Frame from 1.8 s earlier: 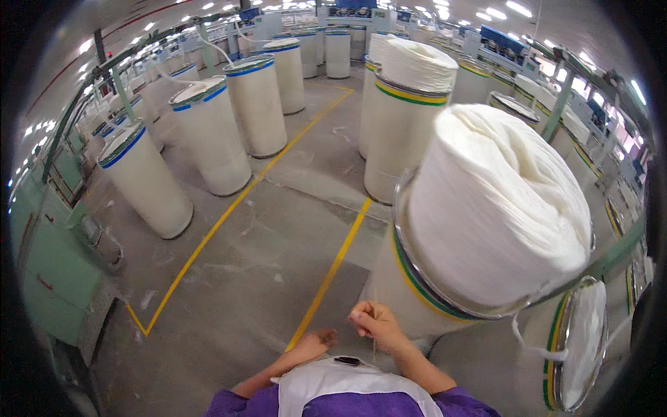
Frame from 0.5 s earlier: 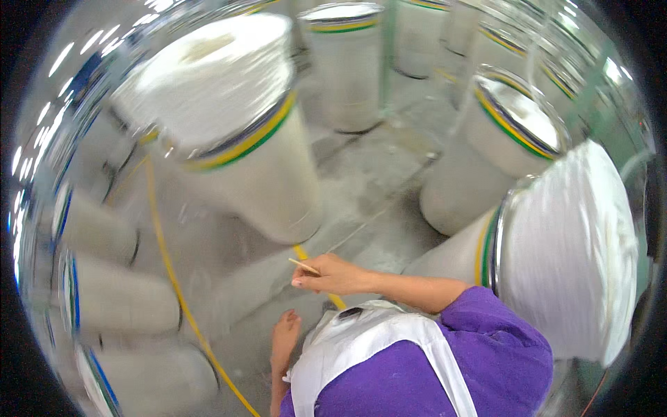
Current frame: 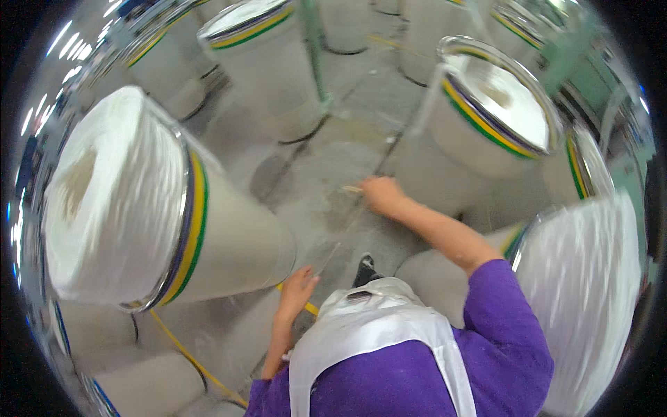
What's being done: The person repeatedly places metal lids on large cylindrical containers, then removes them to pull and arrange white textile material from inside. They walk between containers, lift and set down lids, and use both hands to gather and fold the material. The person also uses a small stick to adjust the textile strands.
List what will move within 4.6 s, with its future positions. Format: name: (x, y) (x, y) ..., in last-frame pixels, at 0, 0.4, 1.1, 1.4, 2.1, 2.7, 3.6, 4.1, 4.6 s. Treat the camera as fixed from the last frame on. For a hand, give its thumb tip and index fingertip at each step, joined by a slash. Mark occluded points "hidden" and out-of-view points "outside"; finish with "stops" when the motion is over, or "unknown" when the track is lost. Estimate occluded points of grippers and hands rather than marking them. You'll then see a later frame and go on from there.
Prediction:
thin wooden stick: (353, 189) (372, 149) (403, 81) (413, 98) (385, 86) (408, 88) (414, 87) (409, 92) (378, 42)
long white sliver strand: hidden (177, 134) (230, 125) (281, 106) (278, 89) (275, 98) (285, 104) (295, 70) (327, 43)
short white sliver tail: hidden (445, 104) (394, 94) (418, 96) (407, 82) (406, 89) (408, 89) (424, 82) (440, 64)
left hand: (316, 280)/(310, 268) (247, 167)/(220, 167) (312, 136)/(324, 141) (362, 109)/(371, 111) (383, 121)/(382, 121) (362, 100)/(360, 101) (361, 107)/(366, 106) (374, 84)/(363, 76) (410, 87)/(408, 81)
right hand: (370, 196)/(367, 192) (429, 130)/(430, 129) (392, 95)/(398, 99) (403, 109)/(405, 106) (368, 99)/(369, 104) (388, 97)/(388, 101) (399, 99)/(402, 108) (397, 95)/(397, 103) (360, 28)/(361, 61)

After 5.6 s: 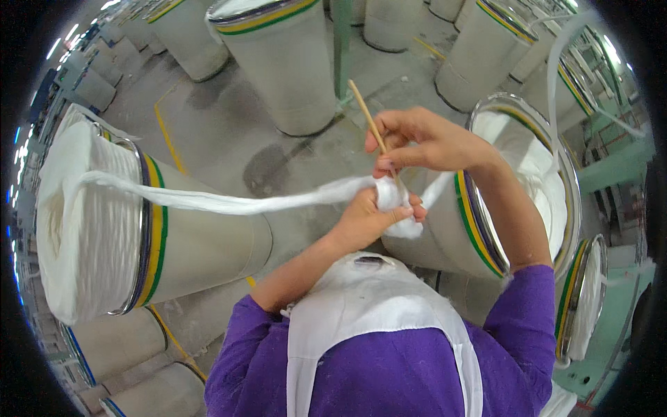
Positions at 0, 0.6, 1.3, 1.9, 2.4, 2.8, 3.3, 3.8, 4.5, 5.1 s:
thin wooden stick: (375, 131) (351, 126) (359, 125) (355, 124) (383, 89) (397, 215) (415, 199) (162, 323) hidden hidden
full sliver can with yellow-green bands: (146, 227) (146, 227) (146, 227) (146, 227) (146, 227) (146, 227) (146, 227) (123, 213) (138, 202) (191, 210)
long white sliver strand: (235, 205) (251, 186) (263, 176) (252, 168) (236, 215) (198, 240) (181, 275) (331, 338) stops
short white sliver tail: (434, 192) (418, 201) (408, 203) (415, 214) (411, 221) (382, 231) (404, 226) (417, 216) stops
left hand: (410, 211)/(412, 202) (395, 198)/(405, 191) (386, 183)/(397, 181) (386, 189)/(397, 193) (370, 183)/(391, 203) (253, 201)/(263, 195) (175, 307)/(163, 312) (147, 309)/(136, 308) (214, 274)/(200, 251) (185, 343)/(175, 326)
right hand: (374, 169)/(362, 150) (361, 170)/(360, 156) (354, 153)/(347, 141) (346, 160)/(359, 151) (425, 32)/(405, 34) (395, 222)/(389, 218) (403, 205)/(392, 199) (164, 316)/(156, 308) (201, 214)/(207, 207) (255, 325)/(271, 320)

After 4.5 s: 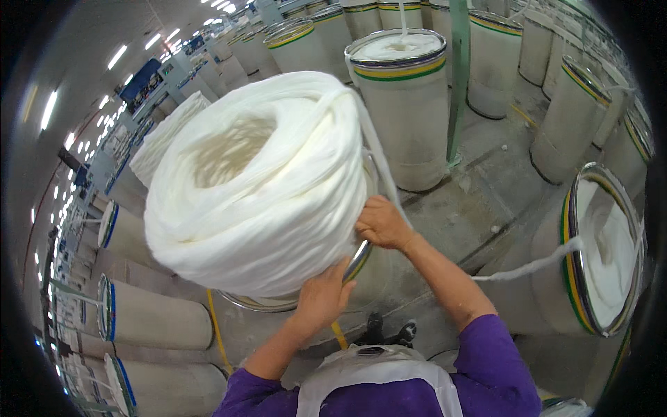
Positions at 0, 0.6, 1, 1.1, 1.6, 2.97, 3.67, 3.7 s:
full sliver can with yellow-green bands: (273, 203) (341, 224) (369, 256) (372, 255) (416, 305) (327, 270) stops
full sliver can with yellow-green bands: (167, 130) (167, 130) (167, 130) (167, 130) (167, 130) (170, 181) (200, 170) (200, 169)
left hand: (351, 286)/(343, 262) (278, 346)/(273, 328) (273, 348)/(272, 329) (278, 355)/(276, 336) (337, 405)/(337, 395) (185, 278)/(186, 274) (177, 211)/(182, 207) (177, 208)/(182, 205)
right hand: (355, 229)/(360, 225) (392, 335)/(402, 335) (392, 386)/(395, 380) (402, 389)/(406, 381) (488, 371)/(488, 361) (200, 186)/(206, 185) (196, 220)/(200, 222) (195, 221)/(199, 223)

